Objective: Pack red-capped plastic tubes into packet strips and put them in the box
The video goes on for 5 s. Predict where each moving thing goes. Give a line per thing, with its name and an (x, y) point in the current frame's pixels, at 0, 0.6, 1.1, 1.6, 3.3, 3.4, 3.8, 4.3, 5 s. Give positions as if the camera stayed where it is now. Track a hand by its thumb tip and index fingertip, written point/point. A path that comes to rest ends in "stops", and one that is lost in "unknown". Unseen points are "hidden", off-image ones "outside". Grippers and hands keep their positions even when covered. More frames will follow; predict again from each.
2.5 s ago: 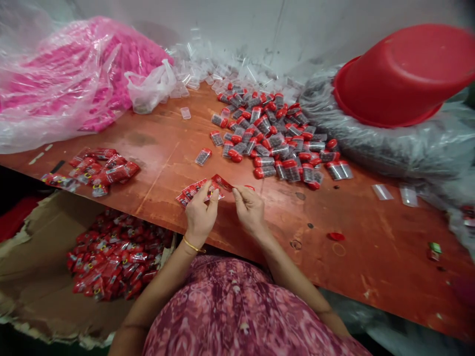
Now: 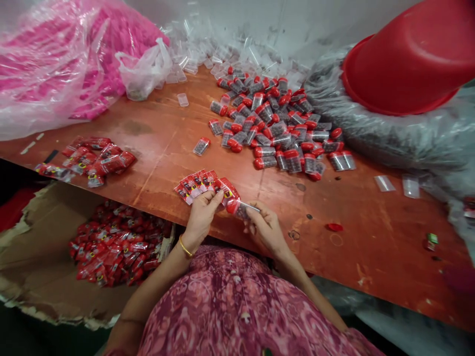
red printed packet: (227, 192) (214, 186) (216, 186) (225, 183) hidden hidden hidden hidden hidden
red-capped plastic tube: (242, 210) (231, 202) (231, 201) (236, 197) hidden hidden hidden hidden hidden
red-capped plastic tube: (201, 146) (201, 146) (201, 146) (201, 146) (201, 146) (202, 144) (232, 157) (249, 191) (252, 186)
left hand: (228, 191)/(225, 199) (233, 195)/(225, 194) (230, 192)/(230, 194) (234, 193)/(239, 200) (182, 158)/(179, 155) (198, 148)/(192, 144) (233, 158)/(232, 164) (211, 184)/(211, 178) (205, 179)/(211, 175)
right hand: (246, 207)/(241, 209) (235, 207)/(230, 206) (233, 208)/(229, 206) (237, 202)/(233, 203) unknown

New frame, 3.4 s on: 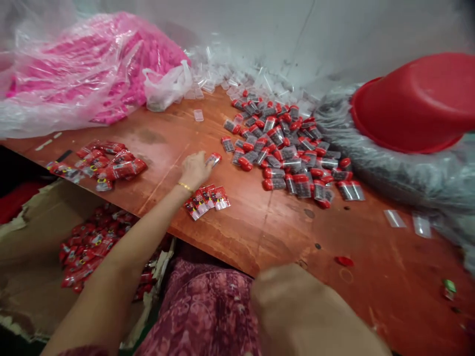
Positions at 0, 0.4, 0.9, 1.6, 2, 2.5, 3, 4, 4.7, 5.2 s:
red-capped plastic tube: (214, 159) (243, 176) (257, 211) (264, 208) (264, 208) (264, 208) (264, 208) (262, 212) (261, 233) (261, 222)
red printed packet: hidden hidden (222, 199) (220, 198) (231, 198) (236, 203) (234, 209) (230, 208) (240, 218) (243, 200)
left hand: (210, 162)/(204, 157) (243, 176)/(241, 181) (219, 200)/(218, 192) (213, 194)/(219, 190) (226, 197)/(230, 191) (229, 198)/(232, 206) (237, 207)/(235, 212) (230, 198)/(226, 203) (240, 207)/(234, 213) (249, 215)/(241, 209)
right hand: (248, 302)/(270, 332) (257, 202)/(252, 205) (259, 215)/(255, 215) (238, 212)/(235, 205) (236, 198)/(232, 196) (241, 202)/(235, 202) (244, 209)/(238, 216) (259, 214)/(263, 212) (255, 234)/(257, 236) (255, 224)/(253, 222)

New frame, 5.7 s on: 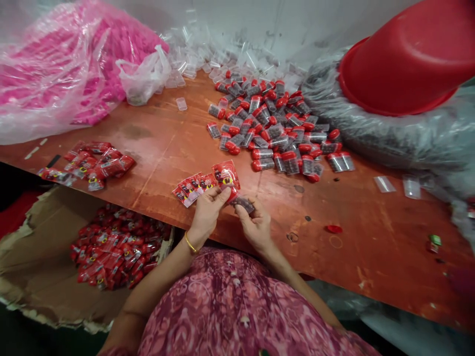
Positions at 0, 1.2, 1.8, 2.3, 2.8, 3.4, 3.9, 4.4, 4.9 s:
red-capped plastic tube: (242, 203) (243, 202) (231, 201) hidden hidden hidden hidden hidden hidden
red printed packet: (226, 179) (224, 184) (217, 187) (191, 211) hidden hidden hidden hidden hidden
red-capped plastic tube: (263, 164) (263, 164) (263, 164) (263, 164) (251, 183) (250, 188) stops
red printed packet: hidden hidden hidden (210, 185) (210, 185) (213, 183) (221, 178) (220, 191) (217, 191)
left hand: (234, 188)/(232, 189) (232, 193)/(233, 194) (232, 192)/(230, 196) (200, 219)/(201, 218) unknown
right hand: (237, 207)/(237, 203) (238, 206)/(237, 203) (237, 204)/(237, 201) (206, 215)/(216, 203) (244, 189)/(249, 176) (233, 197)/(232, 190) (225, 182)/(222, 188) (229, 193)/(224, 201) (251, 193)/(255, 191)

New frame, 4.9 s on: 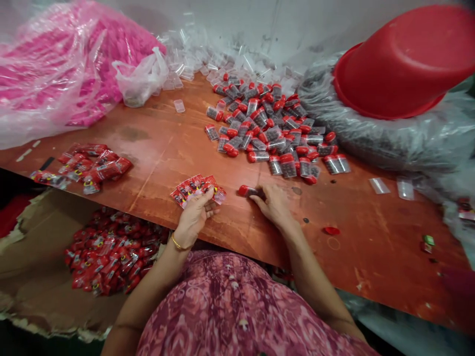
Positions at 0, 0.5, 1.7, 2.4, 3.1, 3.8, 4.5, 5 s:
red-capped plastic tube: (249, 192) (242, 213) (232, 205) hidden hidden hidden hidden hidden
red printed packet: (216, 194) (224, 199) (216, 192) (214, 199) hidden hidden hidden hidden
red-capped plastic tube: (258, 156) (258, 156) (258, 156) (258, 156) (246, 178) (242, 189) hidden hidden
red printed packet: hidden hidden hidden hidden (211, 187) (213, 182) (229, 171) (225, 177)
left hand: (217, 187)/(214, 194) (223, 192)/(220, 200) (228, 196)/(227, 199) (232, 204)/(228, 206) (137, 213)/(133, 207) (210, 186)/(213, 183) (211, 181)/(211, 182) (221, 181)/(220, 191)
right hand: (250, 196)/(254, 194) (243, 214)/(239, 215) (228, 206)/(226, 204) (224, 214)/(227, 211) (240, 182)/(244, 173) (223, 191)/(222, 187) (229, 171)/(227, 182) (227, 179)/(227, 191)

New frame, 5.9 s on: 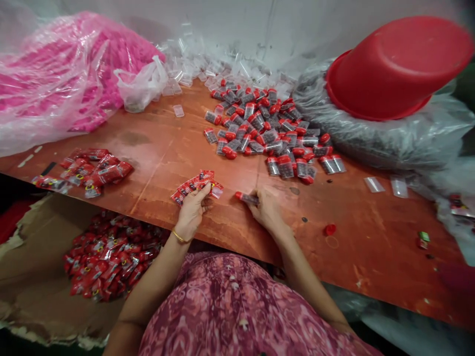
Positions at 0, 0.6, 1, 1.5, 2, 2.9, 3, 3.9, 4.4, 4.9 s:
red-capped plastic tube: (247, 199) (215, 239) (244, 199) (247, 196) (247, 201) (240, 211) (241, 210) (238, 202) hidden hidden
red printed packet: (213, 189) (215, 189) (218, 193) (217, 190) (220, 192) (223, 196) (227, 199) (225, 191) (207, 200) (100, 241)
red-capped plastic tube: (272, 166) (272, 166) (272, 166) (272, 166) (272, 166) (272, 166) (272, 166) (272, 166) (272, 166) (252, 179)
red-capped plastic tube: (286, 167) (286, 167) (286, 167) (286, 167) (286, 167) (286, 167) (286, 167) (286, 167) (286, 167) (275, 180)
left hand: (214, 183)/(210, 190) (216, 187)/(215, 196) (217, 188)/(213, 193) (216, 184)/(212, 191) (219, 187)/(215, 194) (227, 194)/(224, 202) (228, 194)/(224, 201) (239, 200)/(234, 198) (219, 206)/(215, 205) (111, 235)/(107, 232)
right hand: (247, 200)/(250, 199) (217, 250)/(217, 226) (255, 200)/(247, 194) (241, 195)/(254, 195) (246, 202)/(251, 203) (242, 218)/(236, 200) (242, 216)/(238, 198) (238, 204)/(238, 201) (225, 204)/(231, 203) (250, 187)/(251, 174)

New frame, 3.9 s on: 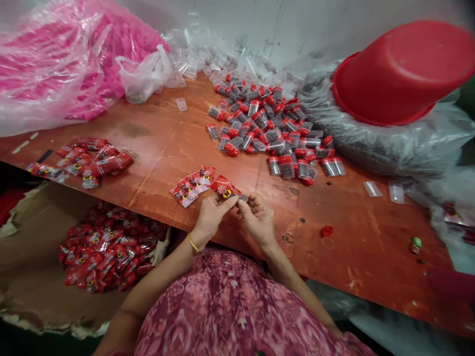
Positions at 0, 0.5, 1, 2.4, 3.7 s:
red printed packet: (225, 188) (207, 195) (96, 233) hidden hidden
red-capped plastic tube: (273, 166) (273, 166) (252, 178) (247, 188) (248, 191)
red-capped plastic tube: (286, 167) (286, 167) (275, 179) (268, 179) (268, 179)
red printed packet: hidden hidden (207, 176) (220, 184) (215, 192)
left hand: (239, 197)/(235, 195) (219, 202)/(215, 201) (107, 227)/(103, 224) (228, 185)/(224, 192) (216, 185)/(212, 189)
right hand: (238, 201)/(238, 199) (225, 201)/(230, 200) (250, 185)/(252, 172) (229, 187)/(232, 201) (246, 193)/(252, 192)

